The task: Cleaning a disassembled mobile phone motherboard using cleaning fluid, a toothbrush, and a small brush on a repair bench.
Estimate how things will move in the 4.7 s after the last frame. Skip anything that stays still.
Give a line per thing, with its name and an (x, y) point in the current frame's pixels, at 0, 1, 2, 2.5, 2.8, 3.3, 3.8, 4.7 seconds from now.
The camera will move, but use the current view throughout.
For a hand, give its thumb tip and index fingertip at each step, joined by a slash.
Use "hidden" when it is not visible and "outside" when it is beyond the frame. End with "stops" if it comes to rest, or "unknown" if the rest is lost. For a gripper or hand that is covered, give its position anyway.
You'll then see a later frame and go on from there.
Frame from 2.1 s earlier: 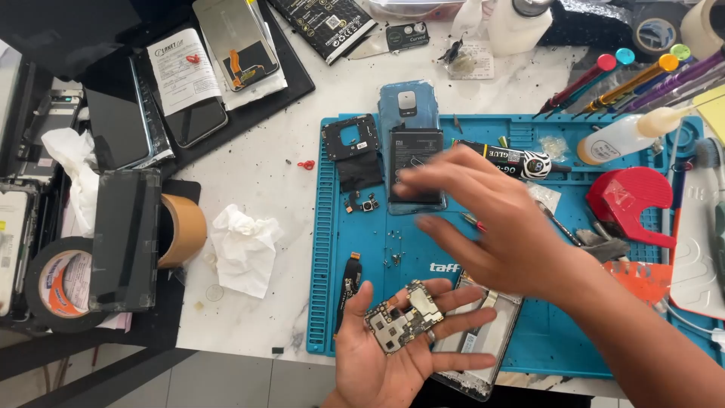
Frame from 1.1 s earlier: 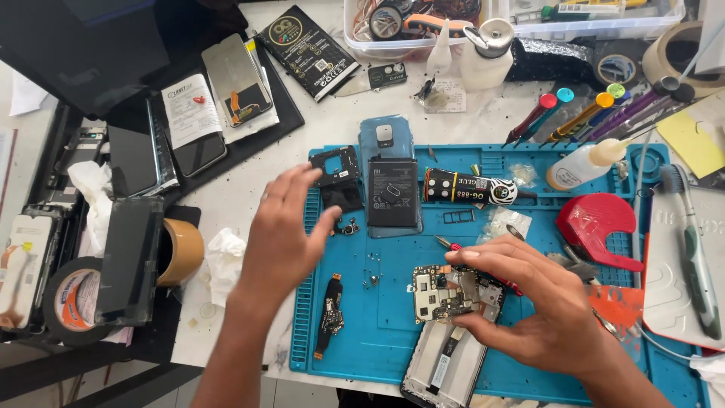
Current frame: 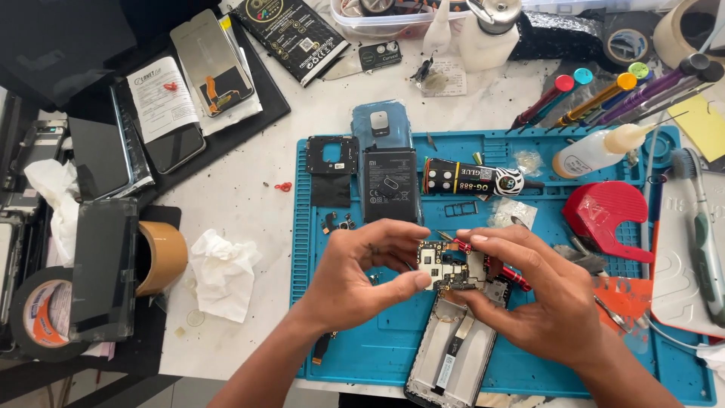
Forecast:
phone motherboard: (451, 265) (444, 273) (341, 222) (330, 215) (361, 225) (365, 231) (322, 224) (270, 224)
left hand: (428, 279)/(429, 236) (434, 280)/(436, 256) (328, 224)/(325, 202) (314, 220)/(309, 198) (347, 237)/(344, 210) (365, 241)/(362, 216) (320, 229)/(321, 210) (252, 236)/(233, 218)
right hand: (454, 297)/(473, 240) (457, 257)/(454, 265) (343, 198)/(353, 211) (355, 208)/(362, 202) (384, 223)/(384, 220) (374, 221)/(374, 232) (334, 212)/(333, 215) (347, 222)/(349, 224)

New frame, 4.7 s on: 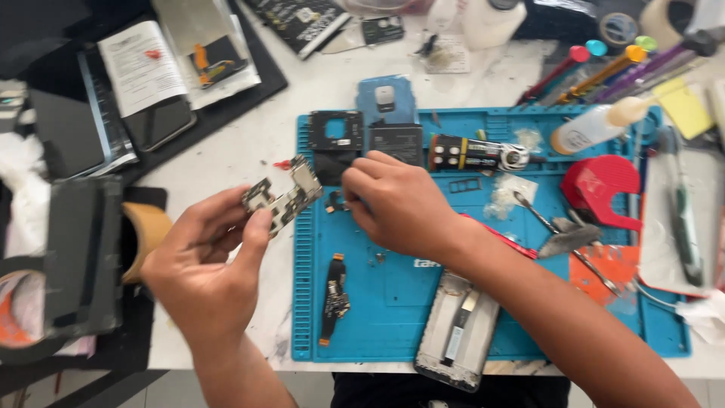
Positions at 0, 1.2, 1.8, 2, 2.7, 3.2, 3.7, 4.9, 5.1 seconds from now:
phone motherboard: (282, 196) (466, 308) (339, 307) (294, 318) (423, 324) (471, 341) (481, 285) (481, 287) (495, 296)
green and white toothbrush: (683, 210) (683, 210) (683, 210) (683, 210) outside (659, 109) (590, 371) (698, 315) outside
small squeeze bottle with cream nozzle: (594, 126) (594, 126) (594, 126) (594, 126) (594, 126) (595, 127) (547, 387) (639, 339) (720, 200)
left hand: (264, 208)/(243, 190) (485, 354)/(437, 246) (317, 359)/(334, 248) (294, 298)/(289, 260) (426, 369)/(413, 268) (480, 402)/(461, 281) (436, 290)/(479, 245) (420, 265)/(479, 246) (445, 277)/(492, 250)
right hand: (356, 198)/(359, 199) (570, 263)/(578, 258) outside outside (706, 187)/(716, 185) (585, 137)/(622, 111) outside/(524, 360) (641, 359)/(650, 306) (710, 198)/outside

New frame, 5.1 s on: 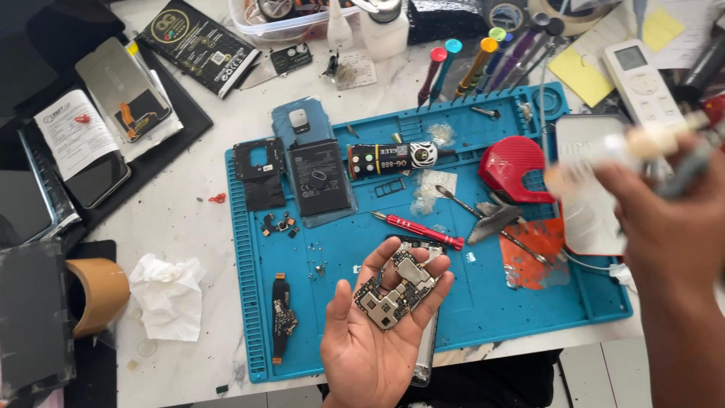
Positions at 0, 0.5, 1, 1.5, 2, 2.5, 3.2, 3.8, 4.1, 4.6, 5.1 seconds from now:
phone motherboard: (395, 289) (403, 304) (378, 287) (395, 286) (398, 285) (395, 271) (407, 272) (436, 283) (420, 279) (409, 276) (405, 278)
green and white toothbrush: (693, 164) (546, 79) (470, 299) (461, 324) (482, 289) (444, 325) (462, 296) (472, 301) (460, 311) (462, 318) (459, 354)
small squeeze bottle with cream nozzle: (606, 162) (499, 103) stops
left hand: (340, 279)/(394, 245) (347, 280)/(409, 252) (326, 272)/(380, 238) (345, 269)/(398, 240) (348, 264)/(402, 241) (330, 258)/(397, 210) (347, 261)/(410, 217) (388, 263)/(441, 228) (370, 262)/(430, 223) (352, 271)/(412, 220) (335, 277)/(406, 219)
right hand: (605, 161)/(659, 142) (488, 104)/(513, 84) (485, 321)/(473, 285) (479, 340)/(464, 309) (499, 303)/(490, 281) (469, 346)/(451, 323) (478, 313)/(468, 288) (487, 308)/(483, 288) (474, 325)/(470, 297) (475, 330)/(468, 312) (476, 373)/(479, 349)

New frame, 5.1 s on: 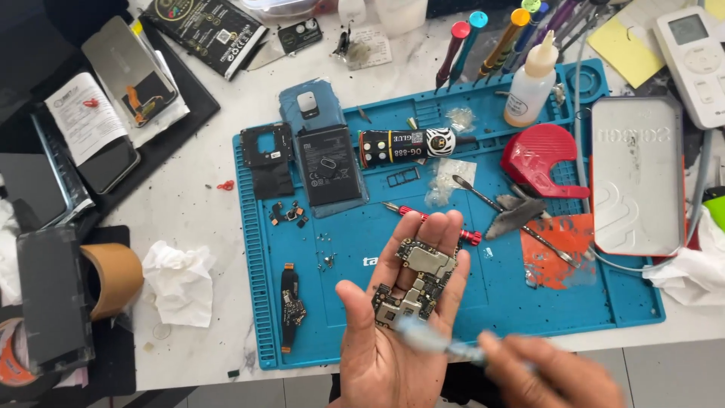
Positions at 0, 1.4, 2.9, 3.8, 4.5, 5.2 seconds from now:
phone motherboard: (413, 284) (441, 329) (461, 319) (446, 310) (415, 295) (402, 287)
green and white toothbrush: (470, 354) (494, 351) (521, 309) (517, 308) (461, 339) (446, 341)
left hand: (338, 282)/(418, 219) (374, 334)/(452, 264) (397, 301)/(478, 254) (382, 289)/(464, 243) (345, 280)/(437, 231) (325, 271)/(413, 227)
right hand: (487, 374)/(491, 349) (509, 374)/(502, 335) (539, 311)/(537, 298) (534, 310)/(533, 297) (476, 347)/(473, 321) (458, 340)/(462, 348)

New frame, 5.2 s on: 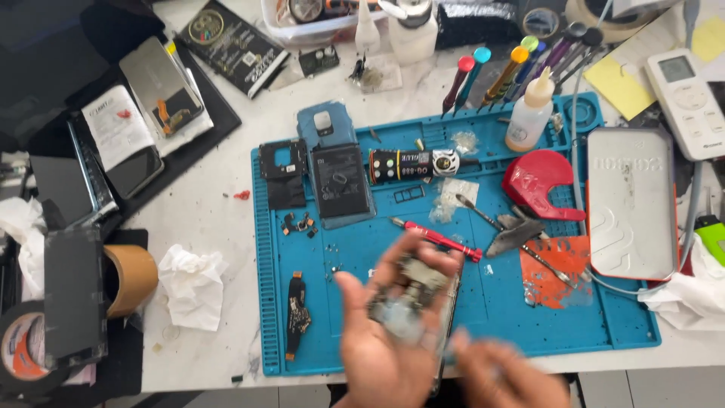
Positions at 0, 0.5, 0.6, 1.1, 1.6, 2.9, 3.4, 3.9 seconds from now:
phone motherboard: (407, 295) (398, 294) (397, 300) (414, 289) (410, 292) (406, 299) (411, 300) (434, 319)
green and white toothbrush: (447, 354) (441, 361) (482, 305) (445, 348) (439, 348) (449, 352) (450, 360) (457, 353)
left hand: (336, 277)/(418, 239) (328, 275)/(402, 244) (327, 283)/(403, 246) (350, 271)/(429, 232) (344, 278)/(423, 245) (336, 289)/(412, 246) (328, 304)/(420, 240) (357, 312)/(450, 257)
right hand: (459, 354)/(463, 361) (449, 366)/(460, 370) (492, 318)/(490, 296) (457, 350)/(458, 356) (456, 359)/(450, 351) (466, 356)/(459, 337) (469, 382)/(454, 344) (470, 366)/(467, 336)

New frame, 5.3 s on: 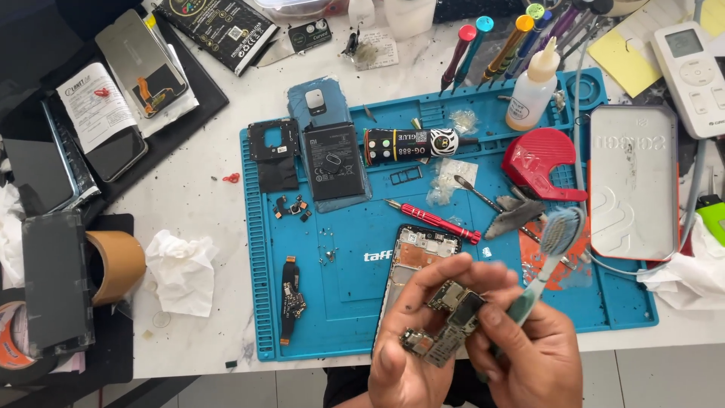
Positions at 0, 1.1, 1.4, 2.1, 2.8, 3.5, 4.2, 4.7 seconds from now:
phone motherboard: (444, 323) (406, 294) (406, 289) (411, 286) (431, 291) (421, 280) (417, 291) (428, 285)
green and white toothbrush: (530, 295) (480, 305) (446, 353) (477, 314) (500, 289) (455, 342) (458, 318) (451, 335)
left hand: (395, 345)/(467, 261) (337, 277)/(431, 235) (342, 264)/(425, 253) (345, 255)/(427, 249) (360, 257)/(461, 244) (340, 255)/(447, 244) (337, 271)/(442, 251) (346, 270)/(447, 253)
right hand: (490, 310)/(485, 312) (492, 322)/(486, 292) (464, 352)/(447, 333) (496, 326)/(474, 303) (507, 305)/(506, 274) (465, 345)/(456, 319) (463, 334)/(456, 296) (457, 339)/(453, 312)

